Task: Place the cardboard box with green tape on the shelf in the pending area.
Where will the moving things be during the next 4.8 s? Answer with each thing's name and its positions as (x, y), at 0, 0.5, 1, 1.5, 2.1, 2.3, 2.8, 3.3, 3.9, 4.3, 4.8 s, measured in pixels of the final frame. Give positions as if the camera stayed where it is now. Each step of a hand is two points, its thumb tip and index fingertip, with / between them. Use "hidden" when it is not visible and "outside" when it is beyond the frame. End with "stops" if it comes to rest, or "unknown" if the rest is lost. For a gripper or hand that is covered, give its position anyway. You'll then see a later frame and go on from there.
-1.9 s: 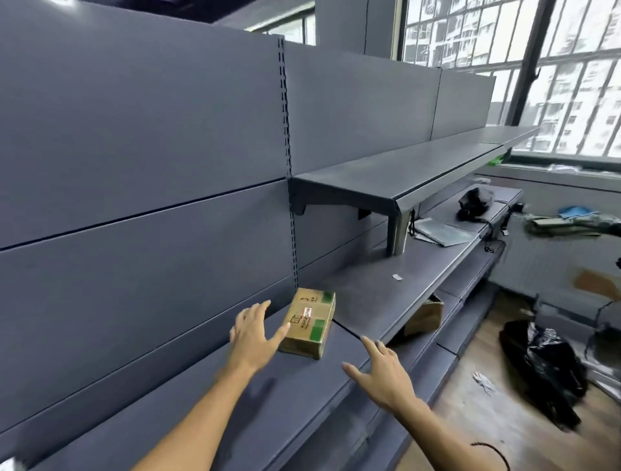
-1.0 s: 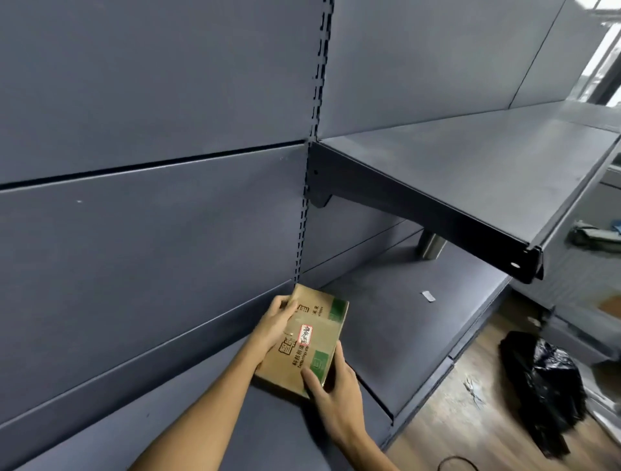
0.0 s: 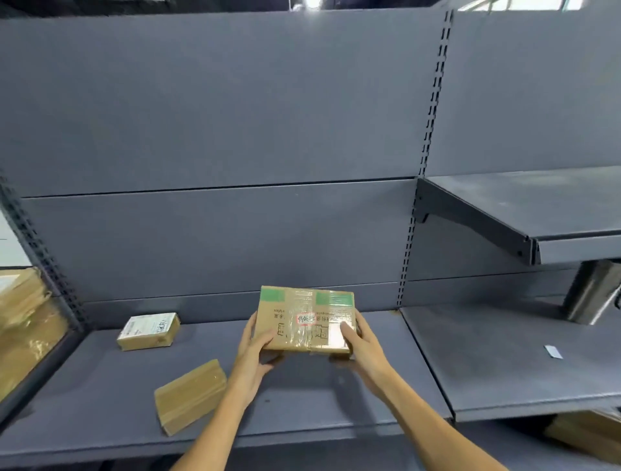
cardboard box with green tape: (305, 320) (271, 235) (270, 219) (265, 228) (186, 266) (134, 292) outside outside outside outside outside
left hand: (275, 335)/(267, 315) (230, 223)/(206, 193) (222, 208)/(198, 171) (214, 215)/(193, 182) (119, 264)/(91, 229) (51, 295)/(13, 260) outside outside outside outside outside
right hand: (341, 324)/(338, 310) (315, 240)/(320, 211) (317, 223)/(319, 193) (311, 231)/(313, 204) (234, 266)/(235, 238) (185, 285)/(187, 254) outside outside outside outside outside

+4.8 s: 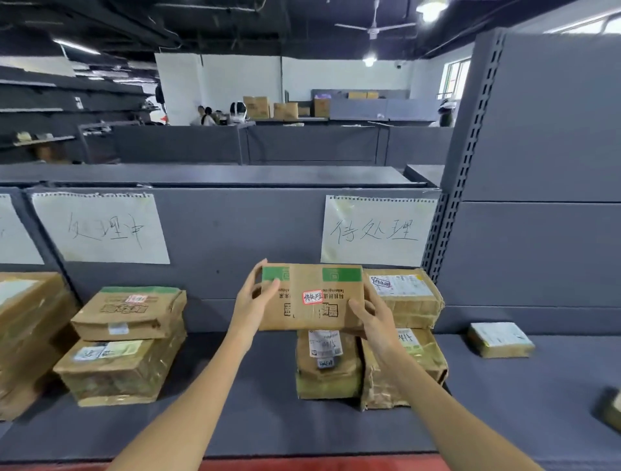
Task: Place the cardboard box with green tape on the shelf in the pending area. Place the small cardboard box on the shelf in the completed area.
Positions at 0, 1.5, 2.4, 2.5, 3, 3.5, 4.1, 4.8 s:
cardboard box with green tape: (311, 297) (326, 316) (336, 334) stops
small box with red-bordered sticker: (613, 410) (613, 410) (613, 410) (613, 410) (613, 410) (613, 410) outside outside
left hand: (279, 280)/(269, 261) (300, 307)/(305, 304) (358, 255)/(354, 237) (395, 257)/(392, 240) outside outside outside outside
right hand: (347, 301)/(353, 280) (331, 296)/(341, 279) (412, 293)/(431, 269) (465, 314)/(491, 289) outside outside outside outside

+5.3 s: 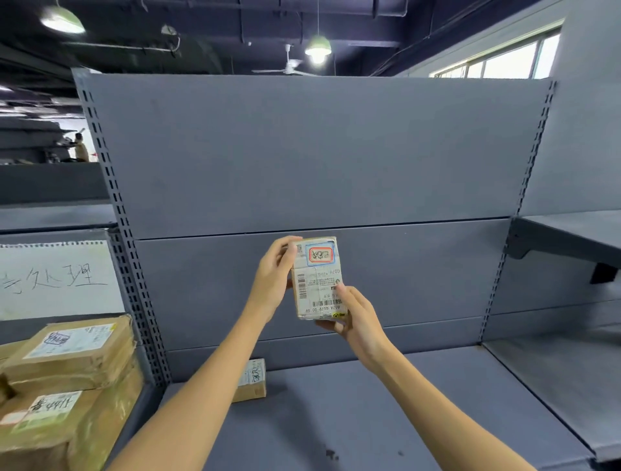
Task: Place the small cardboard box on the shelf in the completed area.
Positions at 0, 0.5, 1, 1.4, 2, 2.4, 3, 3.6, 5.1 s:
small box with red-bordered sticker: (318, 278) (329, 287) (306, 279) (297, 274) outside hidden hidden hidden outside
left hand: (292, 245)/(302, 243) (287, 265)/(315, 289) (294, 247)/(300, 242) (281, 237)/(290, 234) outside unknown
right hand: (334, 288)/(326, 298) (342, 263)/(339, 257) (315, 284)/(325, 251) (308, 300)/(316, 265) outside unknown

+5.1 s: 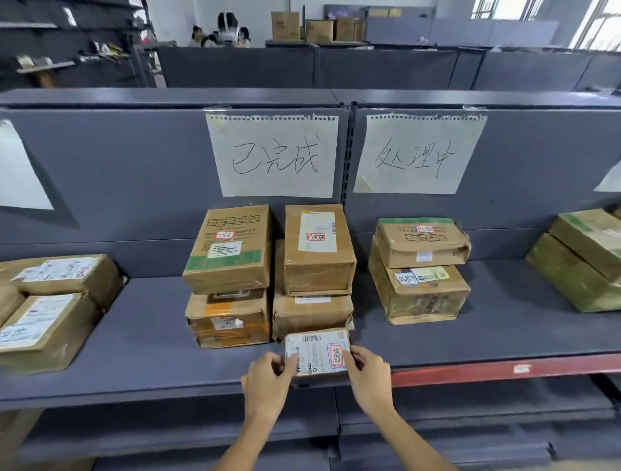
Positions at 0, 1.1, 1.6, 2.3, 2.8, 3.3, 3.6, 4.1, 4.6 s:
small box with red-bordered sticker: (317, 355) (333, 356) stops
left hand: (294, 353)/(286, 367) (337, 340)/(328, 313) outside outside outside outside outside outside outside
right hand: (345, 351)/(342, 349) (392, 339)/(418, 309) outside outside outside outside outside outside outside

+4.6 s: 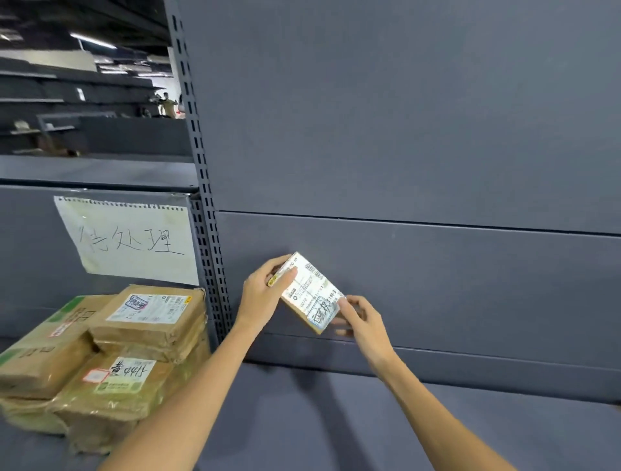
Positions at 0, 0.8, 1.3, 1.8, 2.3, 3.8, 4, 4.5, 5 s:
small box with blue-bordered sticker: (308, 292) (321, 246) (96, 301) outside hidden outside outside outside outside
left hand: (295, 272)/(295, 260) (316, 199)/(326, 198) (76, 252)/(84, 247) unknown
right hand: (338, 300)/(336, 304) (337, 269)/(335, 257) (131, 322)/(130, 306) outside unknown

